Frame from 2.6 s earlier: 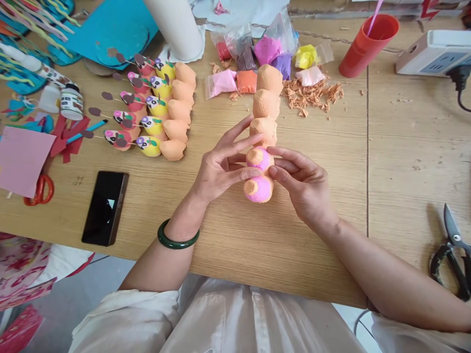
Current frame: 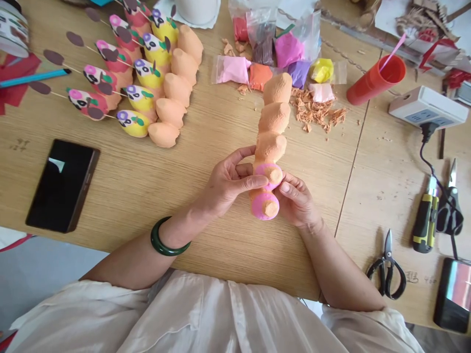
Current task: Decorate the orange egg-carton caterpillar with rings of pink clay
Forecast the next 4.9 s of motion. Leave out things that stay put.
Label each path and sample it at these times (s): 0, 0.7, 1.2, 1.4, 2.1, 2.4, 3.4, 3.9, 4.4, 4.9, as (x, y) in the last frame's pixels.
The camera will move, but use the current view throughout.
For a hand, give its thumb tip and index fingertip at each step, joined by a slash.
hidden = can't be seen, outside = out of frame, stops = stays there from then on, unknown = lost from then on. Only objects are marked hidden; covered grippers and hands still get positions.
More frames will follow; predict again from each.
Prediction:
orange egg-carton strip with pink rings: (270, 148) (274, 150) (278, 146) (288, 149) (278, 151) (267, 151) (261, 154) (276, 149) (280, 150) (283, 152)
left hand: (272, 177)/(264, 151) (272, 185)/(269, 150) (273, 186)/(268, 151) (274, 193)/(273, 153) (269, 177)/(273, 169) (265, 173)/(263, 176) (268, 174)/(257, 175) (273, 184)/(269, 139) (272, 183)/(271, 142) (271, 184)/(273, 145)
right hand: (280, 184)/(271, 183) (275, 181)/(270, 184) (290, 176)/(270, 184) (286, 176)/(274, 187) (284, 179)/(273, 192) (274, 186)/(267, 190) (268, 182)/(264, 198) (280, 170)/(275, 186) (279, 177)/(270, 185) (274, 178)/(270, 189)

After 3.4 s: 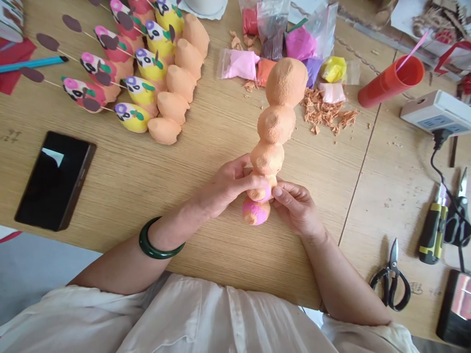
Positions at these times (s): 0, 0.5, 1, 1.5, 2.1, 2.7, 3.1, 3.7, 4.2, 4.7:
orange egg-carton strip with pink rings: (267, 156) (284, 150) (288, 152) (292, 155) (294, 154) (294, 154) (293, 156) (288, 152) (282, 155) (281, 156)
left hand: (275, 178)/(262, 177) (280, 189)/(276, 140) (279, 188)/(278, 143) (277, 188)/(280, 146) (275, 188)/(282, 144) (276, 189)/(277, 143) (275, 186)/(281, 143) (270, 181)/(274, 140) (273, 187)/(273, 135) (273, 188)/(274, 136)
right hand: (274, 186)/(269, 202) (287, 173)/(280, 189) (286, 181)/(276, 189) (281, 182)/(275, 193) (277, 184)/(271, 189) (277, 185)/(269, 190) (274, 186)/(267, 189) (290, 176)/(278, 186) (297, 182)/(283, 188) (292, 184)/(284, 196)

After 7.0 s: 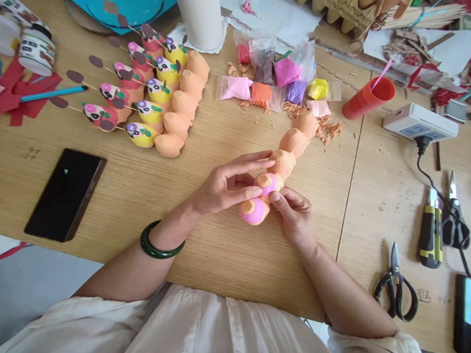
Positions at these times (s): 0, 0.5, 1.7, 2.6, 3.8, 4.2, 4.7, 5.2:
orange egg-carton strip with pink rings: (282, 165) (289, 166) (298, 161) (284, 170) (267, 173) (258, 182) stops
left hand: (262, 194)/(277, 164) (266, 196)/(276, 175) (260, 180)/(267, 162) (274, 185)/(258, 202) (268, 169)/(264, 185) (254, 179)/(244, 184) (248, 134)/(252, 121) (269, 107)/(273, 51)
right hand: (272, 193)/(266, 204) (263, 197)/(258, 202) (286, 184)/(275, 183) (281, 191)/(269, 195) (274, 187)/(273, 175) (273, 198)/(270, 196) (318, 86)/(314, 76) (293, 61)/(293, 78)

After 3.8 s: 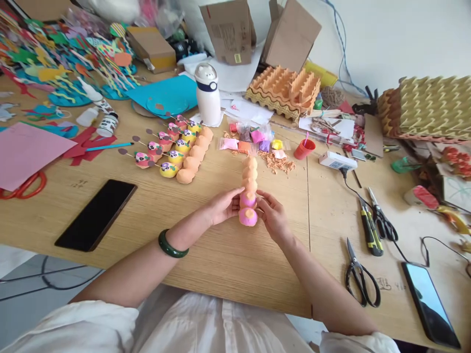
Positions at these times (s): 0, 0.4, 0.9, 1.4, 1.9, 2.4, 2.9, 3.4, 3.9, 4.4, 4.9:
bag of bright pink clay: (258, 135) (258, 135) (258, 135) (254, 138) (252, 160) (262, 148) (252, 149) (252, 145) (254, 151) (257, 151) (249, 163)
left hand: (251, 186)/(250, 199) (242, 194)/(235, 200) (237, 167)/(239, 161) (249, 153)/(249, 129) (251, 166)/(256, 144) (257, 150)/(257, 147) (257, 156)/(250, 166) (256, 152)/(250, 162) (255, 162)/(244, 171) (249, 158)/(245, 166) (246, 164)/(254, 153)
right hand: (255, 196)/(255, 192) (256, 209)/(254, 208) (275, 143)/(273, 138) (259, 133)/(260, 140) (261, 148)/(260, 162) (263, 153)/(263, 160) (260, 157)/(263, 168) (259, 158)/(255, 163) (270, 156)/(270, 162) (263, 158)/(261, 165) (262, 160)/(262, 160)

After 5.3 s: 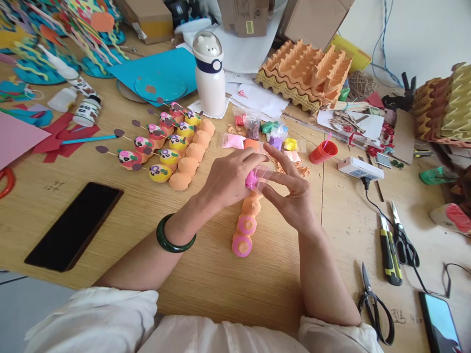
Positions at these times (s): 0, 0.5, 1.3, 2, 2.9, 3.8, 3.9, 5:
bag of bright pink clay: (254, 179) (254, 179) (252, 176) (251, 174) (251, 164) (255, 166) (255, 166) (254, 175)
left hand: (254, 175)/(265, 161) (262, 175)/(268, 167) (260, 170)/(266, 160) (258, 174)/(265, 164) (251, 173)/(261, 148) (269, 175)/(263, 161) (269, 176)/(263, 163) (262, 159)/(255, 167)
right hand: (257, 184)/(249, 175) (254, 185)/(251, 185) (255, 182)/(252, 177) (251, 182)/(248, 179) (314, 151)/(292, 160) (265, 165)/(268, 171) (268, 164)/(272, 171) (262, 173)/(264, 176)

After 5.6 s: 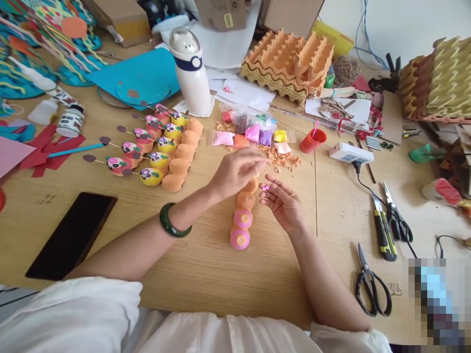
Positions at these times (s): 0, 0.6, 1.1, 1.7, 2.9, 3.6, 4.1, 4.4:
small piece of pink clay: (265, 187) (256, 205) (258, 209) (258, 213) (257, 213) (255, 215) (251, 220) (258, 216)
left hand: (266, 162)/(271, 162) (252, 204)/(257, 202) (256, 212)/(263, 207) (260, 221)/(272, 199) (257, 218)/(269, 208) (260, 219)/(268, 212) (263, 227)/(256, 217) (257, 217)/(260, 214)
right hand: (269, 183)/(267, 177) (256, 206)/(255, 204) (262, 206)/(255, 217) (262, 213)/(258, 217) (259, 209)/(252, 230) (260, 211)/(254, 224) (257, 217)/(253, 230) (261, 209)/(257, 225)

